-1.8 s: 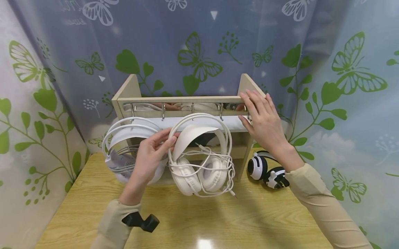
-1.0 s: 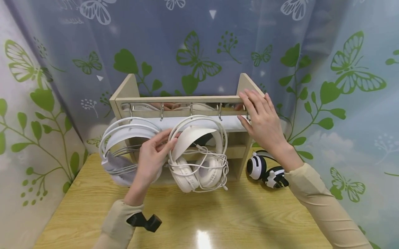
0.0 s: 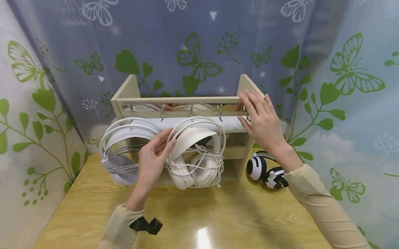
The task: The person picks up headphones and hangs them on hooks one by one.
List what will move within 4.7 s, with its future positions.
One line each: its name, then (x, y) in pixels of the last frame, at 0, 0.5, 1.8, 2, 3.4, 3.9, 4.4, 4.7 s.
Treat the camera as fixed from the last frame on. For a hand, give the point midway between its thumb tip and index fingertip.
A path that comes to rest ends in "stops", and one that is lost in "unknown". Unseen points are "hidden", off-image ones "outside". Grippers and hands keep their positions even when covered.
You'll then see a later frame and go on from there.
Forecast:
left hand: (176, 134) (175, 135) (174, 137) (174, 137) (176, 136) (172, 133) (166, 131) (159, 128)

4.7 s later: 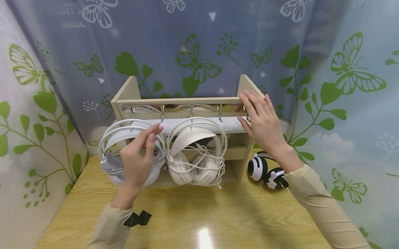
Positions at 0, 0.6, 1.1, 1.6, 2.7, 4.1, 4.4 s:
left hand: (159, 129) (139, 115) (140, 111) (139, 111) (138, 109) unknown

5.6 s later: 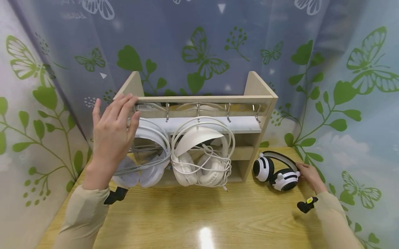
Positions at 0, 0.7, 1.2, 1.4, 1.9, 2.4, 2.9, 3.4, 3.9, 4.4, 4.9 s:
black and white headphones: (276, 172) (276, 171) (276, 171) (275, 172) (275, 173) (276, 175) (277, 176) (278, 177) (281, 181) (283, 177) (285, 175)
right hand: (293, 161) (290, 157) (289, 156) (287, 155) (288, 154) (290, 154) (292, 155) (294, 156) (296, 156) (300, 151) (302, 149)

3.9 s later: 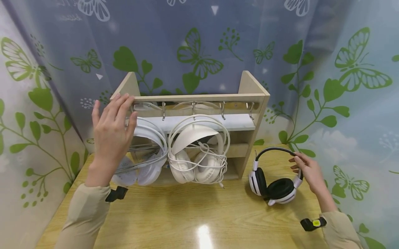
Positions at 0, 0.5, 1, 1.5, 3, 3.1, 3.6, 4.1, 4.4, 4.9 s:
black and white headphones: (276, 176) (277, 173) (279, 170) (280, 169) (274, 162) (273, 161) (269, 159) (266, 155) (264, 151) (261, 149)
right hand: (289, 152) (292, 147) (295, 145) (296, 144) (289, 133) (288, 132) (283, 129) (279, 124) (278, 121) (273, 119)

